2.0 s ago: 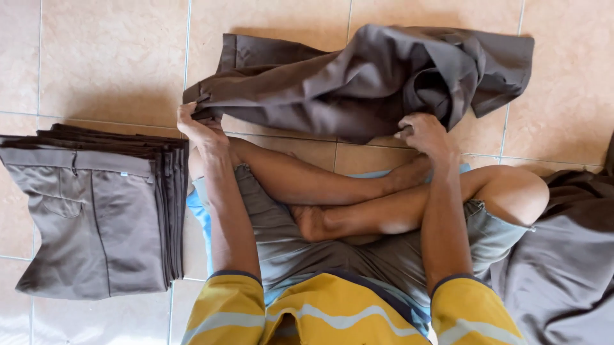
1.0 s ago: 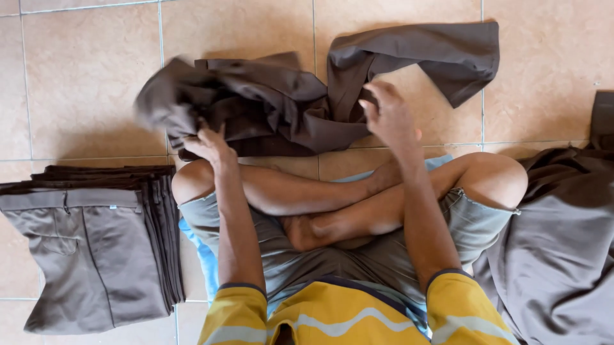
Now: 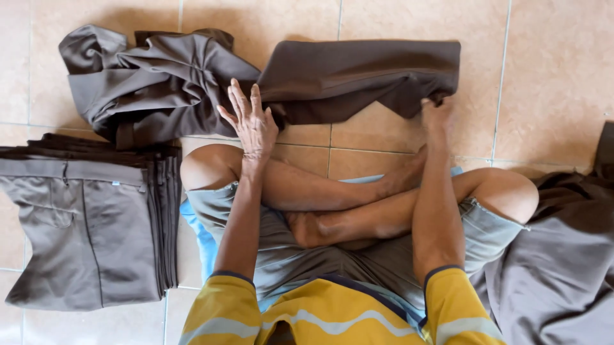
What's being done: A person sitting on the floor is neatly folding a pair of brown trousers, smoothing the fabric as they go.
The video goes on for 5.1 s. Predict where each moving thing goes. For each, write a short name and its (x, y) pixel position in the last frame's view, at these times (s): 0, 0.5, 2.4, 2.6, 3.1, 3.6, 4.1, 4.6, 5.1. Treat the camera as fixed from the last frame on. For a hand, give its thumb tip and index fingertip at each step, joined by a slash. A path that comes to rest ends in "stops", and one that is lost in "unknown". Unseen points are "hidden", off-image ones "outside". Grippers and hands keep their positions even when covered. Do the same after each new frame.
brown trousers: (245, 86) (256, 99) (276, 101) (274, 95) (292, 96) (307, 97) stops
left hand: (268, 112)/(254, 86) (303, 137)/(285, 106) (182, 67)/(177, 64) (126, 75)/(154, 90) (213, 27)/(216, 26) (293, 110)/(277, 96) (213, 96)/(207, 83) (272, 112)/(274, 108) (245, 108)/(240, 93)
right hand: (429, 102)/(438, 95) (404, 110)/(425, 92) (370, 116)/(401, 93) (371, 116)/(402, 93) (374, 118)/(402, 94) (388, 131)/(402, 104) (381, 129)/(400, 104) (401, 109)/(398, 94) (412, 73)/(433, 57)

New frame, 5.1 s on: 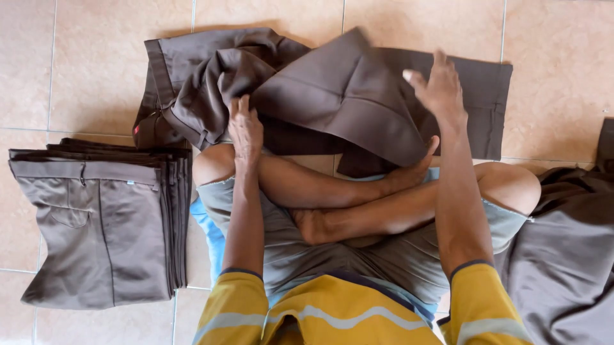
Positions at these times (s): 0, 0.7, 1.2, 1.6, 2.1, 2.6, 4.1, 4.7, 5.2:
brown trousers: (307, 96) (305, 96) (320, 99) (317, 94) (313, 97) (286, 84) (277, 90) stops
left hand: (253, 107)/(248, 93) (294, 119)/(291, 92) (217, 67)/(225, 34) (269, 137)/(274, 125) (314, 137)/(311, 106) (276, 95)/(243, 78) (282, 118)/(256, 95) (260, 83)/(242, 61) (247, 72)/(230, 63)
right hand: (411, 71)/(431, 55) (429, 93)/(422, 84) (470, 83)/(467, 56) (464, 120)/(459, 115) (428, 126)/(426, 121) (418, 91)/(431, 83) (438, 111)/(450, 117) (441, 105)/(452, 111) (444, 106)/(453, 113)

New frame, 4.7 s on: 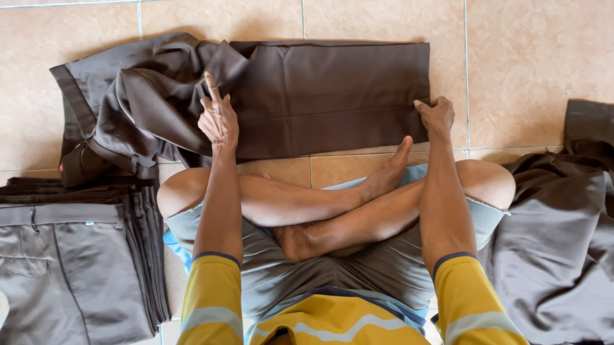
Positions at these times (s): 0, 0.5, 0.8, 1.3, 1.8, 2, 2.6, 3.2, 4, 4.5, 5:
brown trousers: (245, 103) (244, 101) (248, 100) (247, 98) (221, 105) (217, 102) (309, 89) (298, 98) (299, 100) (300, 100) (302, 92)
left hand: (229, 97)/(206, 77) (214, 88)/(194, 81) (290, 110)/(264, 79) (293, 138)/(285, 102) (314, 167)/(321, 142) (318, 164)/(320, 145) (308, 139)/(305, 139) (234, 135)/(239, 146) (210, 135)/(208, 134) (152, 126)/(146, 127) (158, 161)/(146, 158)
right hand: (417, 102)/(429, 107) (421, 102)/(430, 109) (427, 100)/(435, 106) (430, 89)/(438, 89) (328, 68)/(332, 75) (347, 97)/(366, 95) (457, 98)/(484, 84) (329, 161)/(327, 127) (330, 162)/(328, 123) (327, 165)/(326, 124) (324, 166)/(327, 124)

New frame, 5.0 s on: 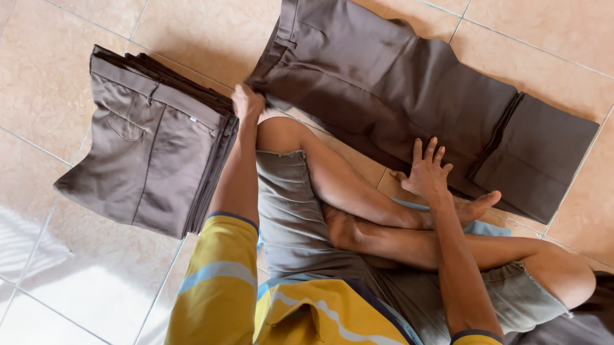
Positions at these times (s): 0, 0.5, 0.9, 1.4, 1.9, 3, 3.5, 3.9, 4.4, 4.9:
brown trousers: (413, 101) (412, 107) (417, 106) (415, 110) (401, 108) (407, 110) (409, 112) (392, 108) (373, 100) (373, 99)
left hand: (254, 98)/(246, 91) (256, 66)/(242, 42) (272, 73)/(243, 71) (256, 81)/(250, 62) (314, 115)/(319, 84) (389, 163)/(392, 163) (392, 177)/(410, 167) (391, 186)/(407, 173) (400, 139)/(382, 130) (384, 132)/(379, 128)
right hand: (396, 175)/(419, 140) (392, 174)/(418, 140) (397, 179)/(417, 141) (392, 182)/(416, 142) (418, 158)/(436, 145) (501, 161)/(505, 155) (514, 161)/(521, 152) (455, 145)/(460, 139) (492, 162)/(499, 171) (497, 159)/(504, 168)

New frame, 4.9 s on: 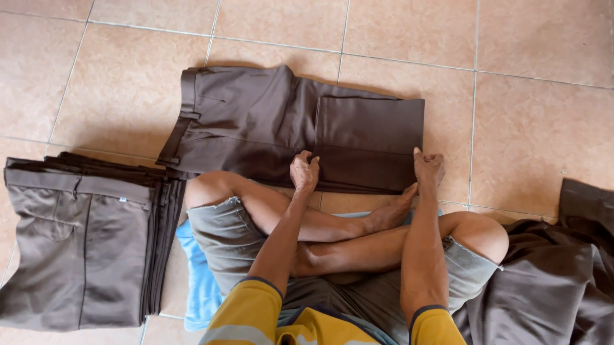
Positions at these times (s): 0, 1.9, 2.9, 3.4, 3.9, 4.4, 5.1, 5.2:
left hand: (316, 158)/(311, 155) (352, 183)/(352, 185) (250, 145)/(246, 146) (263, 150)/(251, 132) (284, 146)/(272, 123) (338, 187)/(300, 148) stops
right hand: (415, 153)/(424, 159) (376, 147)/(382, 150) (363, 152)/(373, 158) (348, 155)/(363, 152) (330, 172)/(345, 161) (372, 137)/(368, 144) (383, 109)/(388, 109) (383, 106)/(385, 109)

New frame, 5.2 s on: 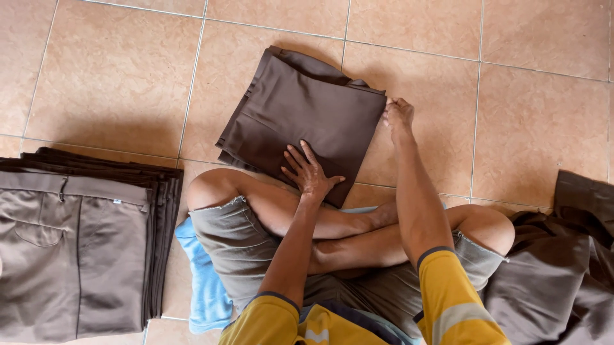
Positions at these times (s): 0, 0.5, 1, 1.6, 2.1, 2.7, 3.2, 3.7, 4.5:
brown trousers: (302, 123) (301, 123) (322, 118) (321, 117) (319, 120) stops
left hand: (342, 181)/(302, 143) (342, 179)/(301, 141) (310, 146)/(298, 146) (258, 136)/(252, 136) (254, 146)/(251, 144) (268, 147)/(267, 118) (270, 147)/(268, 118) (271, 148)/(269, 117) (268, 138)/(262, 119)
right hand: (385, 97)/(387, 101) (362, 126)/(376, 130) (385, 135)/(391, 139) (379, 141)/(389, 143) (345, 150)/(360, 131) (354, 143)/(366, 125) (325, 132)/(336, 112) (345, 105)/(355, 87) (375, 140)/(383, 142)

